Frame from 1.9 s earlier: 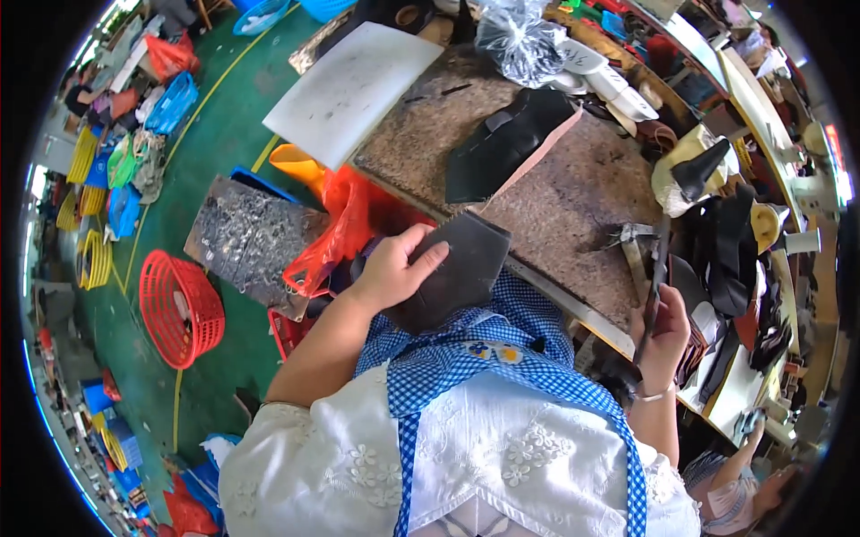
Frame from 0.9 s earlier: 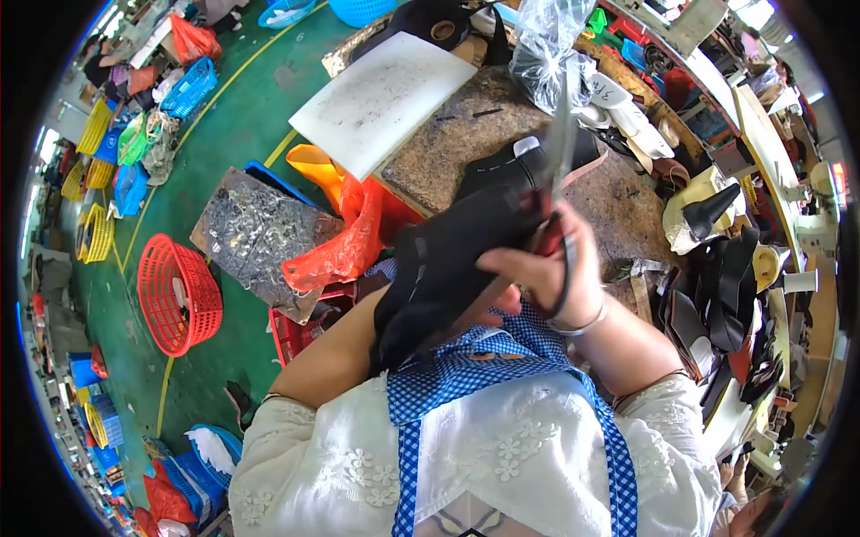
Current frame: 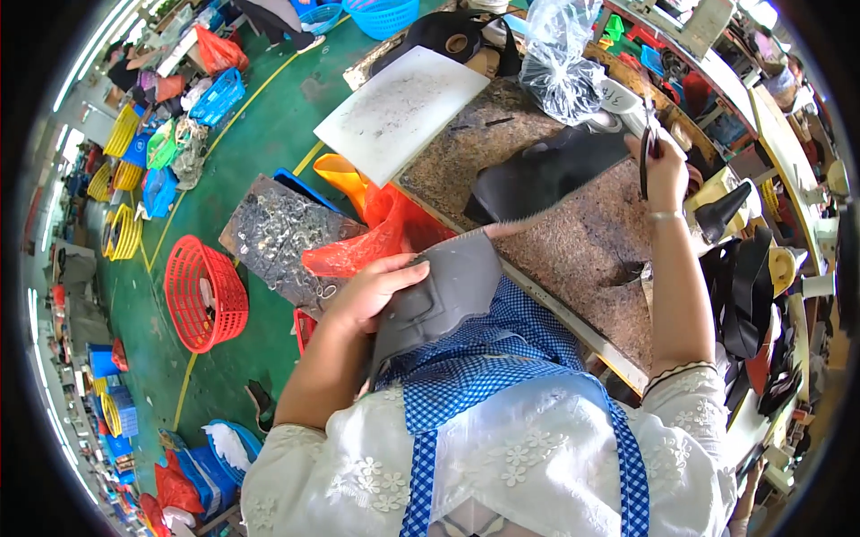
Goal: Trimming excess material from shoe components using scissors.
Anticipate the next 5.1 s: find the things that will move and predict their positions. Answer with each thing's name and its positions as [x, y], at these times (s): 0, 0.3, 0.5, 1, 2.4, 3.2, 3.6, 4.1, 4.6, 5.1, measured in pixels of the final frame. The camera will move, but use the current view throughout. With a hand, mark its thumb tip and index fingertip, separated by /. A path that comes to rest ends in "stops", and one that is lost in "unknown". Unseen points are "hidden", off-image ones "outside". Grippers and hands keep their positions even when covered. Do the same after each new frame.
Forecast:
large scissors with red and black handles: [648, 141] [566, 288] [540, 280] [578, 176] [548, 166] [556, 98] [660, 203] [561, 261] [610, 148] [645, 78]
black leather shoe upper: [433, 298] [435, 289] [437, 291] [475, 274] [570, 155] [570, 155] hidden hidden hidden hidden
black leather shoe upper: hidden hidden hidden hidden [490, 284] [332, 228] [549, 162] [549, 162] [549, 162] hidden
black leather shoe upper: hidden hidden hidden hidden hidden hidden [462, 276] [459, 287] [479, 262] [454, 155]
left hand: [423, 266]/[434, 264] [417, 256]/[432, 250] [419, 261]/[435, 255] [462, 263]/[494, 257] [446, 281]/[460, 293] [262, 440]/[266, 406] [464, 213]/[472, 221] [462, 215]/[472, 225] [448, 262]/[454, 243] [359, 340]/[352, 315]
right hand: [630, 140]/[649, 152] [572, 276]/[569, 320] [537, 278]/[542, 317] [511, 225]/[508, 226] [503, 277]/[504, 228] [461, 117]/[472, 118] [651, 182]/[637, 216] [550, 269]/[565, 293] [532, 206]/[577, 176] [597, 89]/[588, 87]

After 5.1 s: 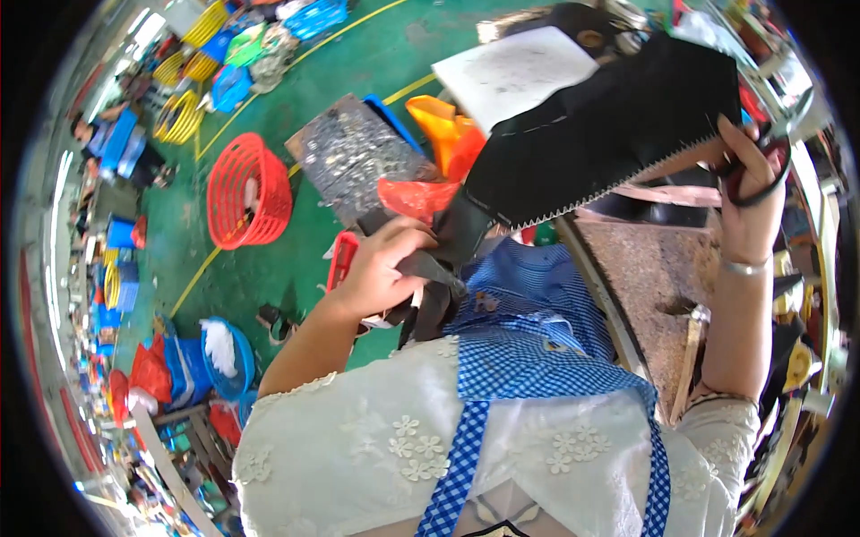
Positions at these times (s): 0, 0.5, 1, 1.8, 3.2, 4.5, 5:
large scissors with red and black handles: [771, 145] [788, 187] hidden hidden hidden [639, 251] [826, 183]
black leather shoe upper: [598, 134] [580, 123] outside outside outside [648, 157] hidden
black leather shoe upper: hidden [364, 259] [487, 209] [478, 380] [572, 250] [524, 232] [696, 113]
left hand: [432, 277]/[437, 248] [330, 289]/[316, 253] [342, 346]/[346, 345] [314, 338]/[330, 218] [531, 311]/[555, 226] [537, 193]/[549, 212] [464, 277]/[471, 276]
right hand: [734, 136]/[727, 130] [742, 164]/[746, 120] unknown

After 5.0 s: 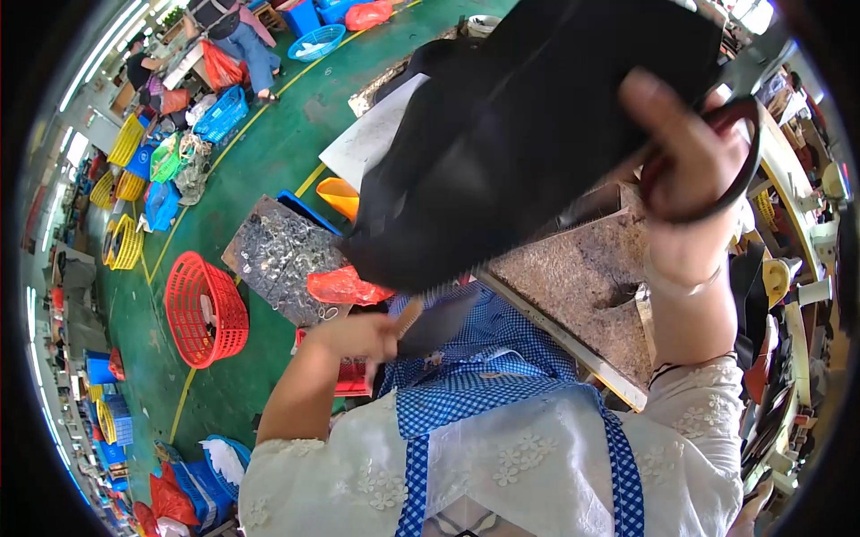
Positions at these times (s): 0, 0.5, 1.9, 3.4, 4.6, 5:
large scissors with red and black handles: [719, 128] [584, 150] [597, 133] [558, 158] [566, 280] [565, 259]
black leather shoe upper: [524, 141] [519, 198] [475, 197] hidden hidden hidden
black leather shoe upper: [433, 326] [432, 333] [506, 253] [485, 166] hidden hidden
black leather shoe upper: hidden hidden hidden [439, 295] [555, 172] [555, 172]
left hand: [395, 353]/[404, 348] [409, 307]/[415, 306] [441, 296]/[465, 279] [479, 304]/[500, 283] [430, 256]/[446, 251] [426, 267]/[447, 260]
right hand: [616, 114]/[627, 89] [575, 154]/[595, 154] [546, 206]/[522, 184] [492, 225]/[512, 199] [573, 291]/[570, 316] [537, 290]/[545, 276]

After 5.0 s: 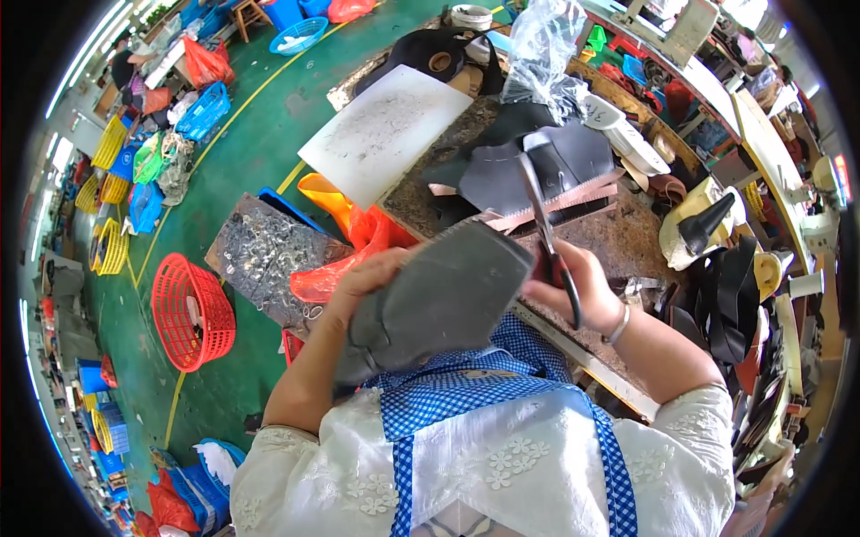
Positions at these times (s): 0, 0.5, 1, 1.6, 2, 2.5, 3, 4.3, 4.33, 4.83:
large scissors with red and black handles: [551, 255] [641, 114] [569, 253] [520, 287] [509, 291] [567, 190] [618, 117] [511, 242] [512, 243] [549, 115]
black leather shoe upper: [433, 302] [507, 152] [493, 161] [493, 161] [493, 161] [493, 161] hidden hidden hidden hidden
black leather shoe upper: hidden [433, 337] [421, 302] [422, 308] [425, 312] [421, 328] [404, 237] [492, 146] stops
black leather shoe upper: hidden hidden hidden hidden hidden hidden hidden [392, 293] [393, 291] [475, 295]
left hand: [407, 267]/[429, 259] [424, 324]/[436, 308] [433, 271]/[443, 242] [426, 284]/[432, 228] [428, 286]/[432, 224] [432, 268]/[464, 224] [399, 351]/[396, 308] [352, 286]/[381, 243] [351, 286]/[380, 243] [375, 275]/[408, 250]
right hand: [522, 288]/[530, 273] [581, 116]/[602, 124] [581, 248]/[569, 287] [523, 307]/[522, 318] [509, 311]/[512, 319] [455, 263]/[484, 219] [500, 195]/[545, 159] [508, 252]/[531, 285] [505, 254]/[530, 285] [460, 321]/[456, 256]

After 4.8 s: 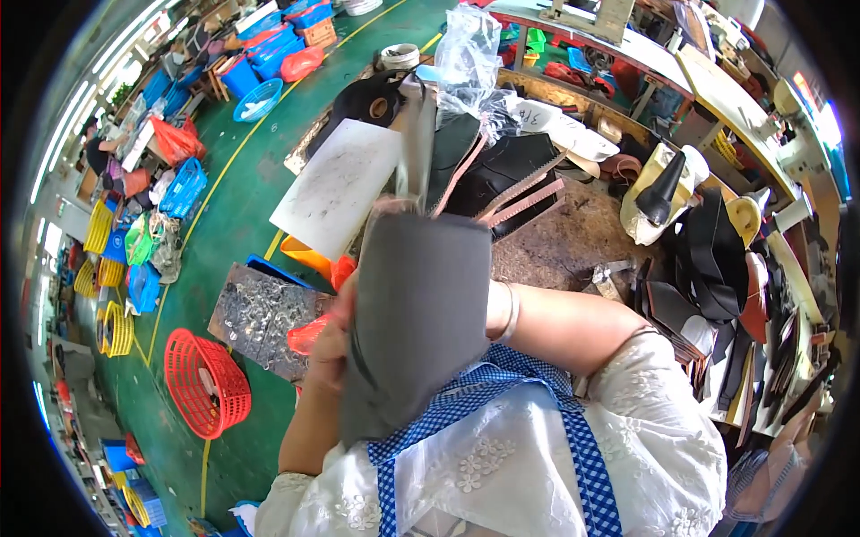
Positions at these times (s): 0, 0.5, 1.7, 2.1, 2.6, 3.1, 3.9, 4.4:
large scissors with red and black handles: [419, 148] [516, 115] [428, 224] [512, 61] [539, 192] [476, 277] [359, 344] outside
black leather shoe upper: [414, 315] [421, 153] [464, 157] [464, 157] hidden hidden hidden hidden
black leather shoe upper: hidden [355, 335] [356, 315] [342, 171] [429, 180] [429, 180] hidden hidden
black leather shoe upper: hidden hidden hidden [346, 387] [383, 328] [373, 339] [283, 391] [387, 142]
black leather shoe upper: hidden hidden hidden hidden hidden hidden [304, 485] [335, 441]
left hand: [340, 316]/[369, 290] [304, 310]/[329, 284] [428, 317]/[435, 289] [324, 405]/[341, 376] [368, 296]/[388, 273] [355, 298]/[385, 285] [302, 478]/[294, 472] [258, 510]/[319, 481]
right hand: [384, 338]/[369, 285] [466, 129]/[498, 131] [391, 316]/[403, 257] [423, 91]/[477, 108] [538, 195]/[534, 228] [469, 298]/[488, 304] [314, 346]/[296, 314] outside

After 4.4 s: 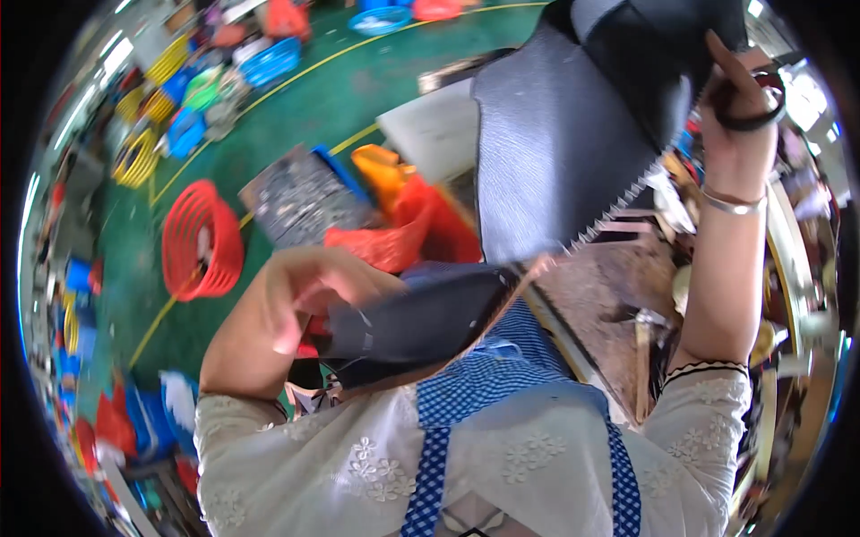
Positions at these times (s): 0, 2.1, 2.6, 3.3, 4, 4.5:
large scissors with red and black handles: [752, 91] [570, 135] [573, 133] [597, 264] [578, 224] [670, 152]
black leather shoe upper: [417, 326] [491, 112] [467, 64] [610, 148] hidden hidden
black leather shoe upper: hidden hidden [232, 329] [491, 232] [544, 175] [597, 127]
left hand: [279, 365]/[395, 359] [409, 226]/[444, 233] [174, 344]/[223, 355] [512, 187]/[527, 203] [528, 123]/[553, 131] [484, 295]/[498, 271]
right hand: [721, 67]/[717, 39] [514, 133]/[531, 128] [537, 89]/[523, 107] [605, 263]/[584, 294] [525, 226]/[538, 210] [627, 129]/[641, 139]

